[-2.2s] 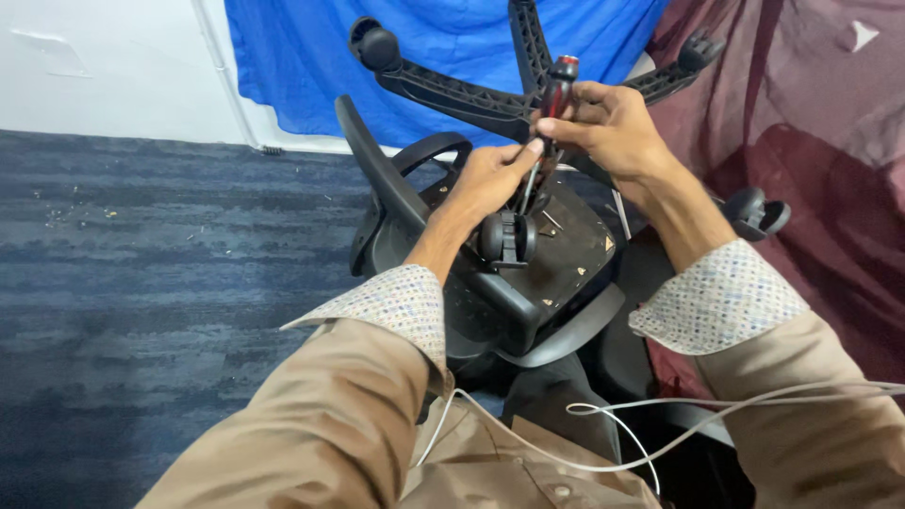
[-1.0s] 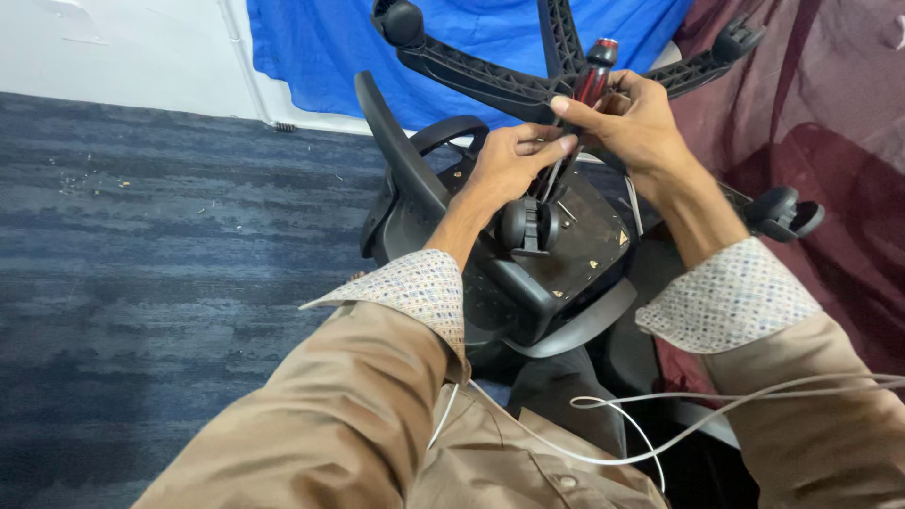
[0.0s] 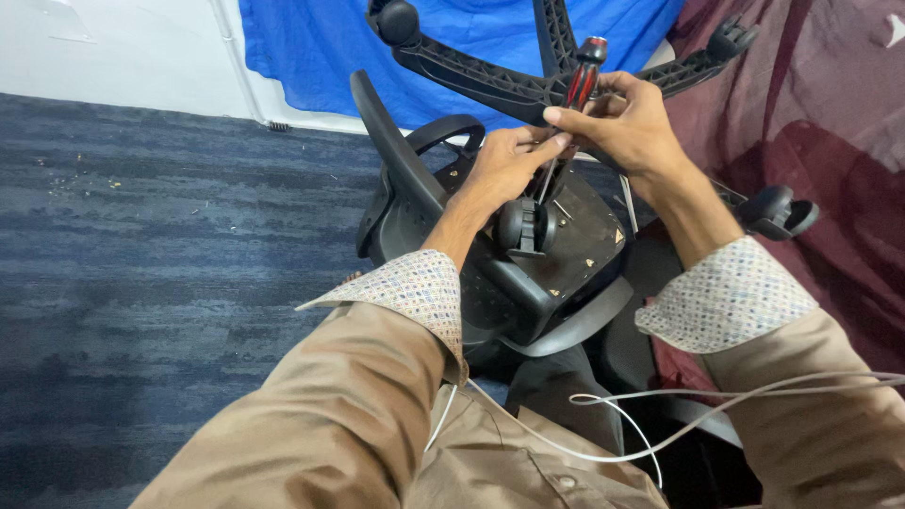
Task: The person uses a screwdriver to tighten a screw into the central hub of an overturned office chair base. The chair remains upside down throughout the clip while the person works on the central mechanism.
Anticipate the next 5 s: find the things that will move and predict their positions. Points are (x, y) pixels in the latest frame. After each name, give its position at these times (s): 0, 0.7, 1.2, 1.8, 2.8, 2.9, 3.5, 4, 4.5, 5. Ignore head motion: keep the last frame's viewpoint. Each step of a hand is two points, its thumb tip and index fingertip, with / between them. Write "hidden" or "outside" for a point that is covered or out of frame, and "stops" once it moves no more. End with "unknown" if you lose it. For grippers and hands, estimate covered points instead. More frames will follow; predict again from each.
red and black screwdriver: (571, 116) (576, 121) (571, 119) (572, 118) (577, 123) (583, 120) (589, 122) (581, 118) stops
left hand: (566, 139)/(570, 142) (565, 141)/(565, 163) (564, 143)/(564, 158) (563, 139)/(559, 167) (572, 139)/(568, 148) (574, 145)/(563, 144) (571, 143)/(566, 141) (571, 147)/(566, 144) (568, 149)/(567, 146) (576, 145)/(563, 135)
right hand: (557, 116)/(578, 91) (579, 108)/(570, 83) (572, 105)/(564, 85) (576, 113)/(572, 92) (578, 113)/(572, 98) (572, 111)/(580, 93) (558, 109)/(578, 106) (569, 111)/(587, 89) stops

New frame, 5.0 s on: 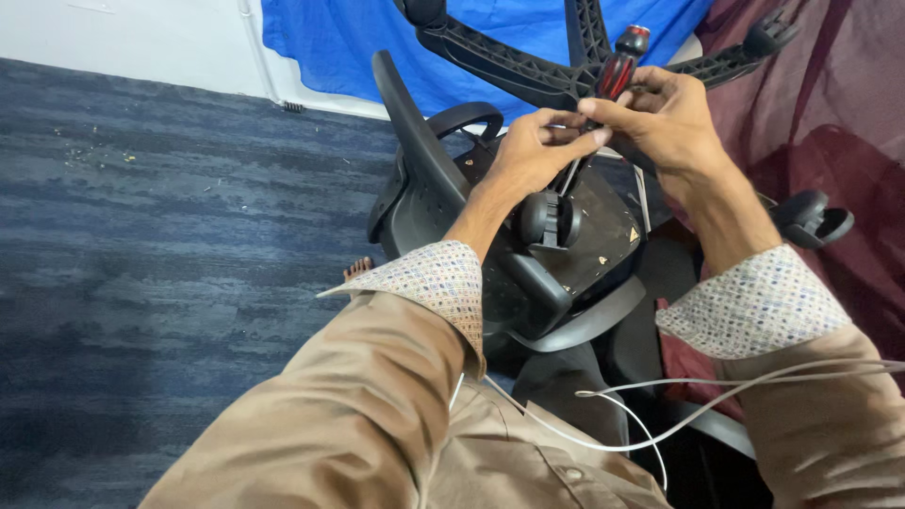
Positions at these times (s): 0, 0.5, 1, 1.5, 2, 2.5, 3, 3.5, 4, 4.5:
red and black screwdriver: (604, 107) (605, 112) (606, 113) (607, 112) (595, 103) (598, 109) (591, 111) (566, 109) (578, 107) (584, 108)
left hand: (597, 137)/(582, 127) (594, 144)/(576, 138) (597, 140)/(583, 135) (597, 145)/(583, 137) (592, 134)/(579, 129) (592, 136)/(575, 129) (587, 139)/(574, 134) (578, 129)/(576, 137) (574, 119)/(580, 138) (575, 122)/(577, 138)
right hand: (588, 103)/(604, 85) (585, 102)/(604, 84) (593, 96)/(610, 83) (596, 103)/(610, 83) (590, 101)/(598, 75) (585, 101)/(605, 76) (580, 97)/(592, 83) (580, 105)/(583, 78) stops

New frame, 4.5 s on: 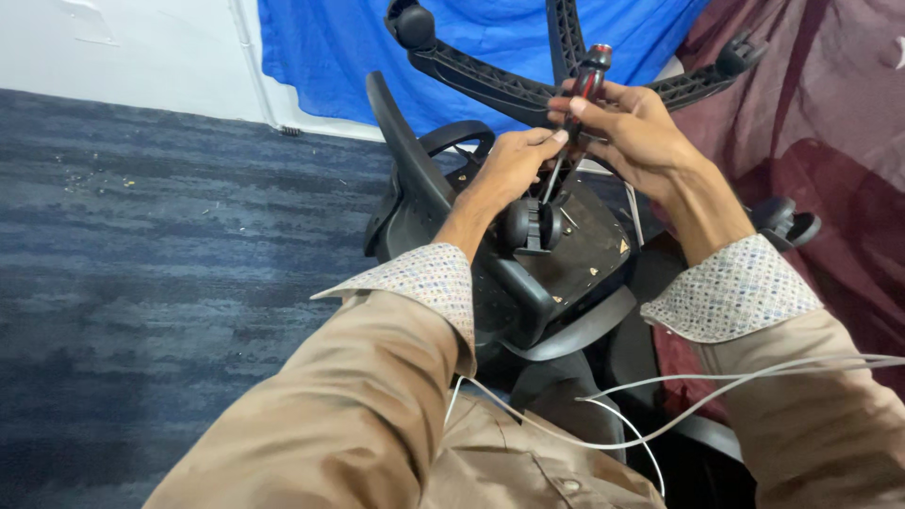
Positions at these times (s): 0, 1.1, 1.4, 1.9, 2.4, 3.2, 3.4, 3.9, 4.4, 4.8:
left hand: (566, 133)/(569, 149) (576, 139)/(575, 152) (582, 146)/(570, 142) (581, 142)/(574, 142) (581, 137)/(576, 140) (574, 137)/(577, 137) stops
right hand: (577, 106)/(567, 92) (583, 99)/(577, 83) (558, 102)/(585, 96) (569, 112)/(577, 91) (578, 111)/(583, 86) (569, 98)/(585, 79) (587, 105)/(586, 85) (583, 108)/(581, 81) (596, 111)/(590, 88) (580, 97)/(589, 84)

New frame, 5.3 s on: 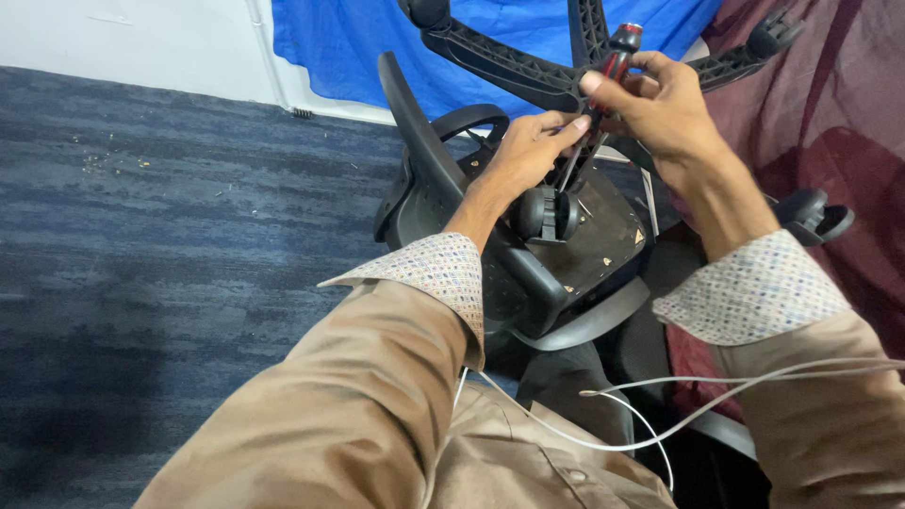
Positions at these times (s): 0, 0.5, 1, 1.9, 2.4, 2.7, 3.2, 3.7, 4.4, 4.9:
right hand: (589, 84)/(605, 67) (585, 74)/(604, 60) (579, 79)/(601, 63) (578, 85)/(600, 64) (577, 87)/(600, 65) (592, 88)/(595, 60) (595, 88)/(596, 64) (592, 88)/(594, 63) (565, 77)/(596, 77) (567, 90)/(593, 67)

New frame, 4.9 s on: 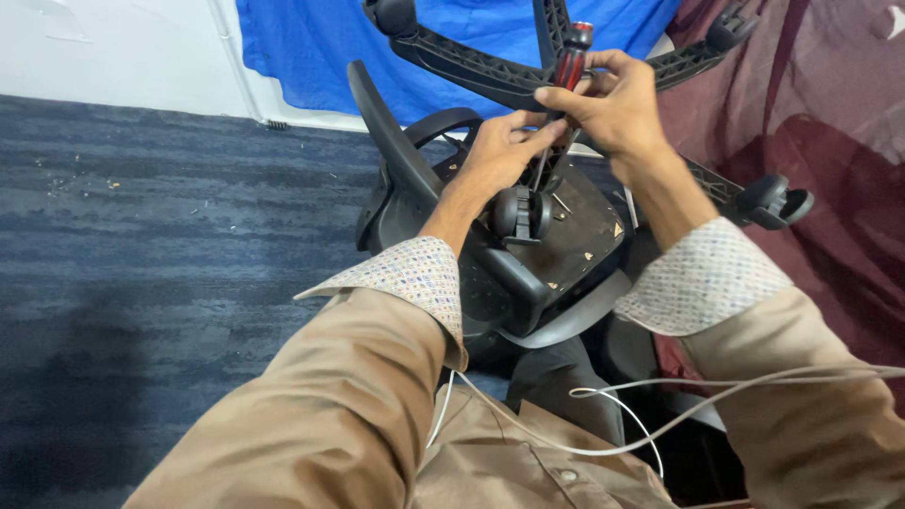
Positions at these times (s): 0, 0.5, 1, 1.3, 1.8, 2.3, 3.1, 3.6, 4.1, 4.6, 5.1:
red and black screwdriver: (560, 103) (557, 105) (557, 108) (559, 108) (566, 104) (561, 103) (556, 105) (562, 101) (571, 101) (579, 88) (562, 103)
left hand: (563, 120)/(565, 122) (558, 129)/(547, 122) (558, 130)/(550, 132) (546, 121)/(556, 138) (551, 123)/(551, 128) (556, 124)/(556, 128) (560, 121)/(553, 118) (557, 120)/(557, 140) (538, 127)/(543, 130) (526, 178)/(527, 137) (559, 125)/(557, 117)
right hand: (543, 92)/(568, 68) (551, 94)/(565, 74) (550, 98)/(559, 86) (568, 84)/(561, 74) (561, 87)/(559, 75) (547, 89)/(570, 70) (553, 94)/(563, 71) (558, 88)/(562, 65) (575, 75)/(575, 56) (581, 60)/(586, 46) (558, 74)/(569, 51)

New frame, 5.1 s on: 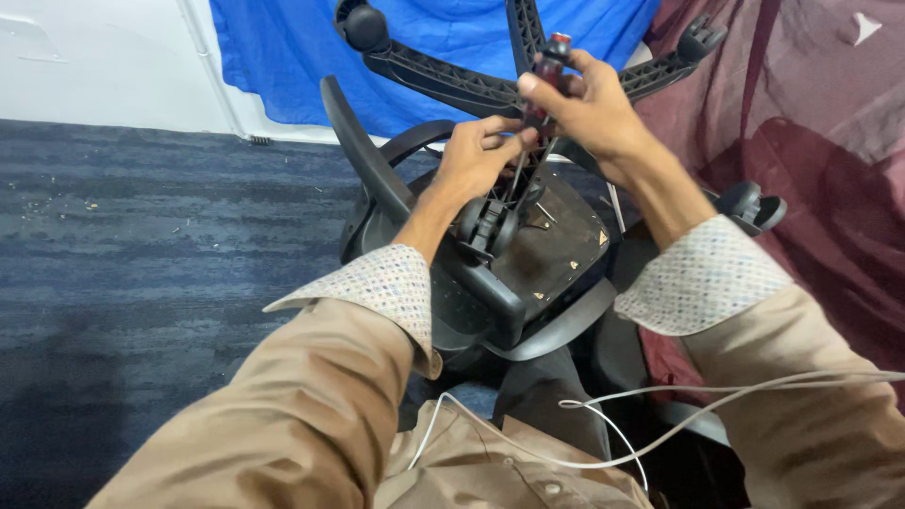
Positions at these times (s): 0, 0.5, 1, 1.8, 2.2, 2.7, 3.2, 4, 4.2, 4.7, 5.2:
red and black screwdriver: (536, 115) (537, 113) (535, 115) (543, 113) (539, 112) (541, 110) (540, 112) (547, 125) (543, 125) (543, 127) (552, 128)
left hand: (534, 135)/(533, 128) (537, 137)/(540, 135) (539, 132)/(548, 134) (541, 136)/(537, 134) (530, 130)/(539, 142) (536, 122)/(544, 147) (532, 124)/(539, 142) (538, 147)/(528, 143) (534, 136)/(540, 153) (532, 134)/(540, 156) (546, 141)/(551, 144)
right hand: (528, 87)/(539, 64) (514, 99)/(535, 86) (519, 93)/(542, 77) (529, 93)/(541, 79) (552, 80)/(551, 63) (548, 90)/(547, 65) (542, 95)/(541, 74) (532, 105)/(552, 106) (550, 101)/(545, 92) (549, 100)/(544, 90) (547, 98)/(548, 97)

